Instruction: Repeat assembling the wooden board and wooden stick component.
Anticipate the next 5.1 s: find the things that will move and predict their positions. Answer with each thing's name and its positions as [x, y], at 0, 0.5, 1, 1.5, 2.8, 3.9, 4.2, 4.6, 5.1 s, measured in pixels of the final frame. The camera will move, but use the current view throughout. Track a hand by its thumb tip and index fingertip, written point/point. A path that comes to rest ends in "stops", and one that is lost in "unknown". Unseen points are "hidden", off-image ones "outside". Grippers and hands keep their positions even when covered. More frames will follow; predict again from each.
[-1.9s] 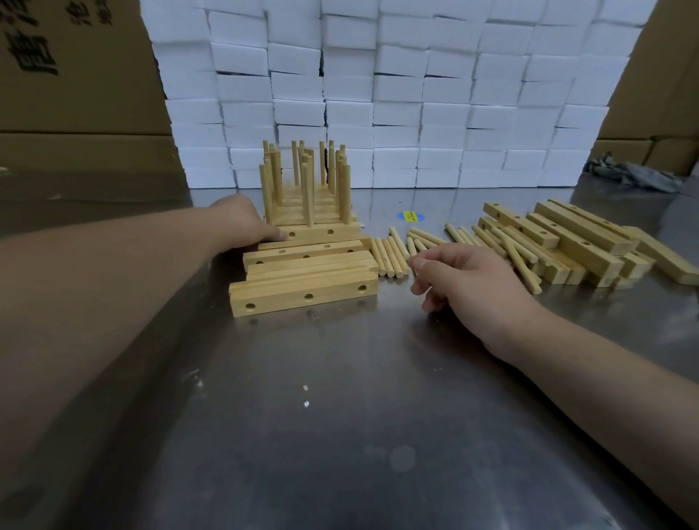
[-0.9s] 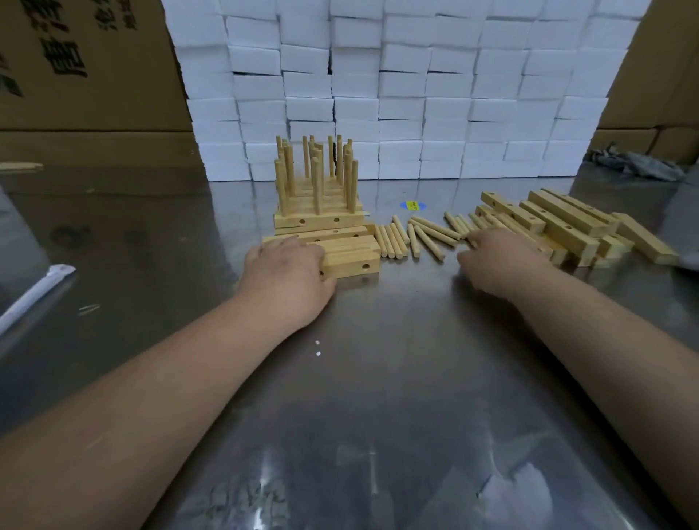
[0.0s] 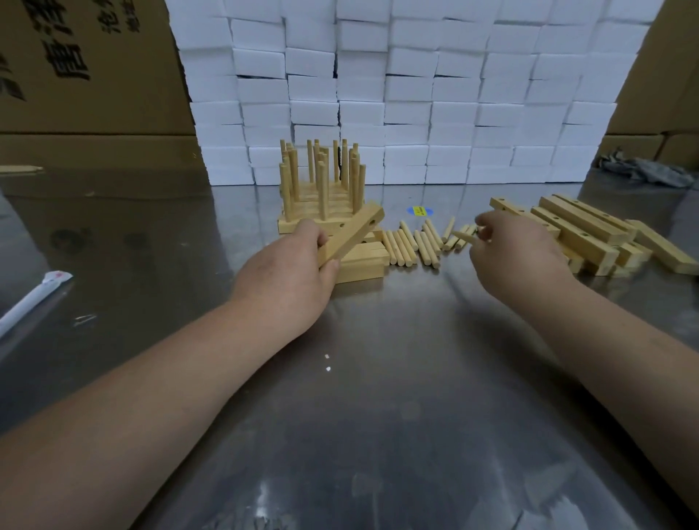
wooden bar with holes: [340, 242] [341, 272] [334, 283] [334, 287] [338, 285] [328, 248] [324, 247] [331, 253] [335, 259]
wooden dowel: [472, 239] [397, 236] [409, 239] [413, 246] [407, 245] [375, 182] [373, 187] [384, 198] [398, 204]
wooden dowel: hidden hidden hidden hidden hidden hidden [475, 259] [380, 242] [380, 257]
left hand: [340, 247]/[328, 234] [345, 227]/[369, 233] [354, 240]/[369, 204] [360, 249]/[378, 220] [368, 241]/[392, 211] [324, 229]/[347, 247] [318, 228]/[337, 242] [326, 234]/[344, 250] [332, 234]/[349, 255]
right hand: [482, 239]/[476, 213] [432, 237]/[396, 210] [418, 241]/[394, 246] [408, 243]/[403, 251] [410, 237]/[405, 262] [496, 276]/[484, 263] [497, 270]/[488, 258] [390, 265]/[397, 284] [400, 256]/[389, 261]

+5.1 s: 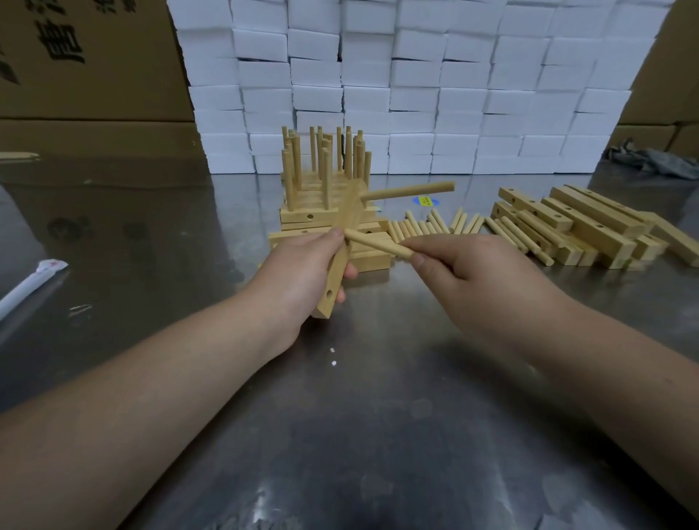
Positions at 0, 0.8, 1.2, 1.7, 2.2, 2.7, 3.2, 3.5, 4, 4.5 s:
wooden bar with holes: [340, 249] [348, 240] [353, 227] [344, 223] [323, 237] [314, 233] [320, 228] [324, 227] [333, 221] [341, 210]
wooden dowel: [407, 191] [425, 198] [435, 202] [412, 186] [374, 171] [358, 169] [370, 170] [377, 170] [395, 169] [415, 170]
wooden dowel: [388, 247] [397, 252] [398, 254] [396, 239] [373, 215] [360, 208] [373, 207] [378, 210] [390, 216] [401, 224]
wooden dowel: hidden hidden hidden hidden hidden [464, 218] [370, 266] [371, 275] [369, 275] [367, 284]
left hand: [338, 223]/[355, 245] [345, 217]/[374, 227] [352, 218]/[382, 203] [331, 213]/[356, 212] [312, 218]/[332, 228] [301, 224]/[325, 231] [314, 227]/[337, 231] [319, 223]/[338, 225] [324, 215]/[348, 216] [333, 213]/[364, 206]
right hand: [410, 246]/[397, 252] [399, 249]/[400, 263] [404, 242]/[399, 278] [436, 195]/[409, 247] [445, 251]/[440, 261] [501, 225]/[489, 227] [396, 262]/[382, 274] [391, 269]/[372, 278] [367, 279]/[348, 269] [370, 267]/[363, 306]

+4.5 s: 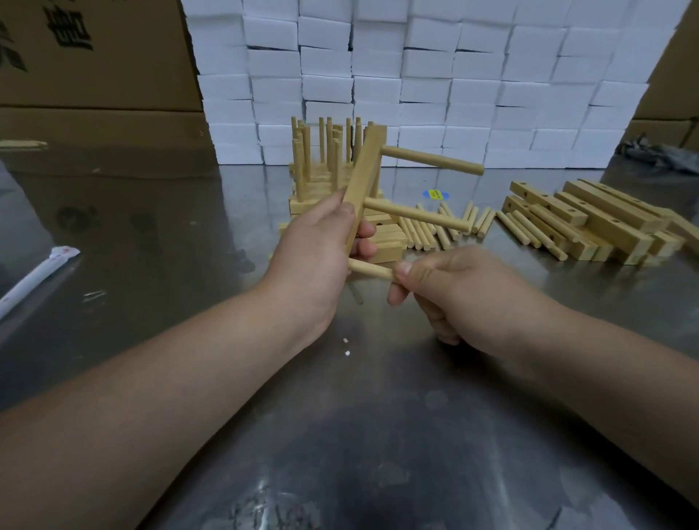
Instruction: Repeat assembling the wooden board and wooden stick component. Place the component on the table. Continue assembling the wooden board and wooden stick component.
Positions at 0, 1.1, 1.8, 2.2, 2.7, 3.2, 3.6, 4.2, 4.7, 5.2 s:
wooden bar with holes: [356, 200] [402, 218] [395, 176] [333, 194] [342, 210] stops
wooden bar with holes: [379, 252] [379, 252] [379, 252] [379, 252] [379, 252] [369, 249] [375, 266] [369, 241] [361, 227] [370, 254]
wooden dowel: [433, 160] [491, 153] [471, 98] [376, 154] [384, 169] [391, 163] stops
wooden dowel: [417, 214] [410, 160] [392, 122] [329, 156] [340, 174] stops
wooden dowel: [384, 273] [337, 158] [327, 130] [284, 156] [299, 177] stops
wooden dowel: hidden hidden hidden hidden hidden hidden [441, 231] [452, 250] [416, 215] [433, 229]
left hand: [347, 203]/[380, 195] [322, 180]/[363, 207] [333, 179]/[323, 161] [290, 197]/[281, 187] [288, 195]/[286, 206] [367, 254]/[342, 243] [365, 259]/[354, 249] [359, 239]/[374, 238] [370, 214]/[378, 221] [371, 225]/[401, 209]
right hand: [385, 258]/[378, 296] [435, 221]/[437, 212] [459, 211]/[479, 188] [450, 225]/[442, 217] [445, 230]/[435, 231] [457, 233]/[449, 210] [442, 248]/[434, 243] [466, 250]/[465, 243] [436, 219]/[409, 213] [435, 223]/[415, 222]

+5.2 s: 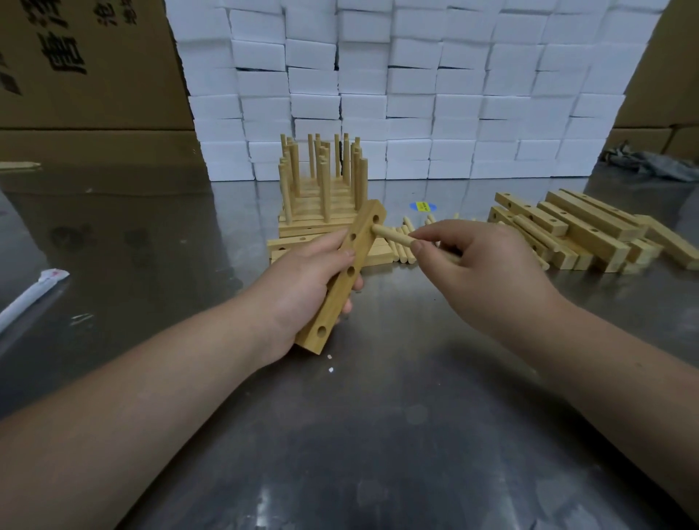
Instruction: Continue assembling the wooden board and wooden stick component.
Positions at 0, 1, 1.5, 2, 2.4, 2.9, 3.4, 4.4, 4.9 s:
wooden bar with holes: [342, 276] [327, 280] [322, 246] [343, 247] [341, 236] [329, 245] [321, 236] [338, 242] [345, 243]
wooden dowel: [415, 244] [414, 233] [379, 290] [378, 298] [361, 292] [394, 327] [385, 282] [372, 279] [379, 295]
left hand: [353, 242]/[381, 226] [338, 237]/[356, 223] [330, 234]/[345, 232] [342, 237]/[365, 225] [341, 237]/[362, 203] [329, 237]/[352, 241] [318, 228]/[343, 232] [332, 236]/[361, 244] [341, 239]/[365, 243]
right hand: [414, 239]/[396, 238] [419, 226]/[426, 260] [364, 288]/[366, 299] [359, 310]/[345, 298] [354, 275]/[341, 291] [378, 249]/[380, 263] [384, 281]/[385, 287] [375, 274]/[393, 287] [359, 301]/[366, 300]

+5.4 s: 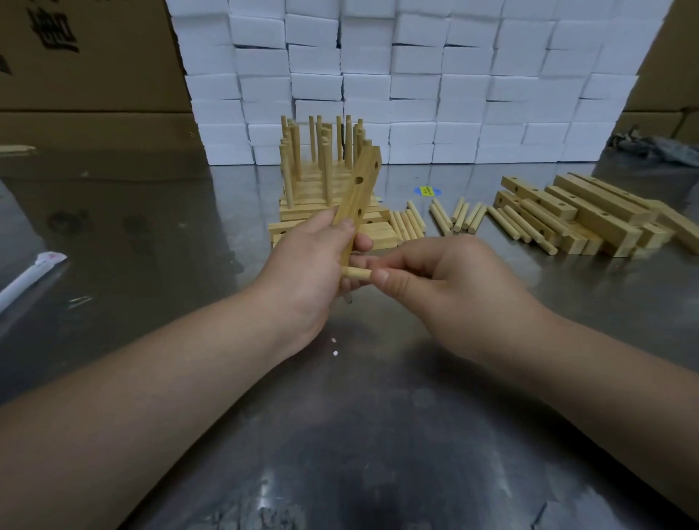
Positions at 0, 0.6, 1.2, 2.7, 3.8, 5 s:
wooden bar with holes: [353, 213] [316, 216] [333, 223] [358, 235] [365, 232] [349, 234]
wooden dowel: [368, 274] [362, 234] [379, 252] [394, 299] [400, 310] [380, 271]
wooden dowel: hidden hidden hidden [400, 240] [394, 242] [400, 218]
left hand: [351, 214]/[373, 212] [310, 210]/[332, 217] [327, 221]/[348, 224] [354, 229]/[386, 206] [363, 225]/[401, 214] [339, 226]/[368, 230]
right hand: [361, 269]/[347, 276] [451, 210]/[440, 207] [436, 226]/[432, 232] [402, 235]/[393, 237] [389, 236]/[392, 242] [410, 256]/[394, 250]

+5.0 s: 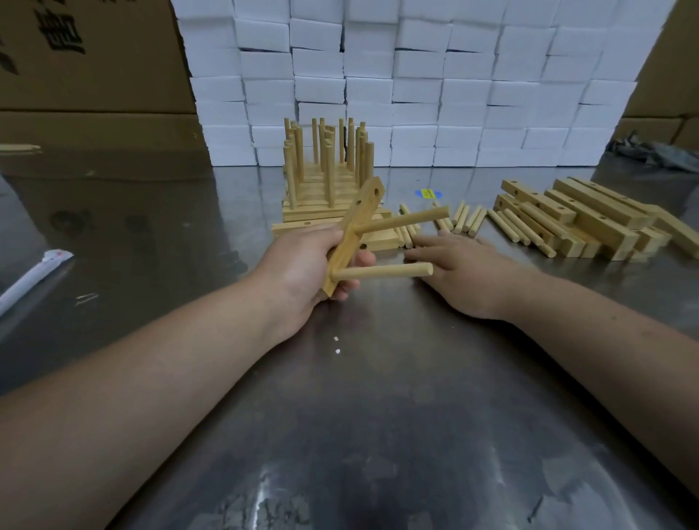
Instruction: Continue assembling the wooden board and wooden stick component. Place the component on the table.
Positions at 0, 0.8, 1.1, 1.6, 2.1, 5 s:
wooden bar with holes: [352, 235] [359, 241] [365, 242] [369, 246] [373, 253] [387, 189]
wooden dowel: [382, 271] [380, 301] [379, 307] [384, 319] [385, 334] [376, 138]
wooden dowel: [402, 220] [412, 250] [416, 257] [424, 268] [426, 287] [385, 154]
wooden dowel: hidden [429, 219] [427, 220] [445, 225] [434, 234] [400, 154]
left hand: [342, 226]/[370, 231] [349, 234]/[382, 217] [353, 235]/[387, 222] [363, 237]/[401, 231] [376, 243]/[407, 233] [361, 244]/[375, 264]
right hand: [411, 257]/[396, 251] [449, 214]/[445, 237] [441, 212]/[435, 240] [425, 220]/[422, 222] [438, 216]/[426, 258] [401, 189]/[406, 194]

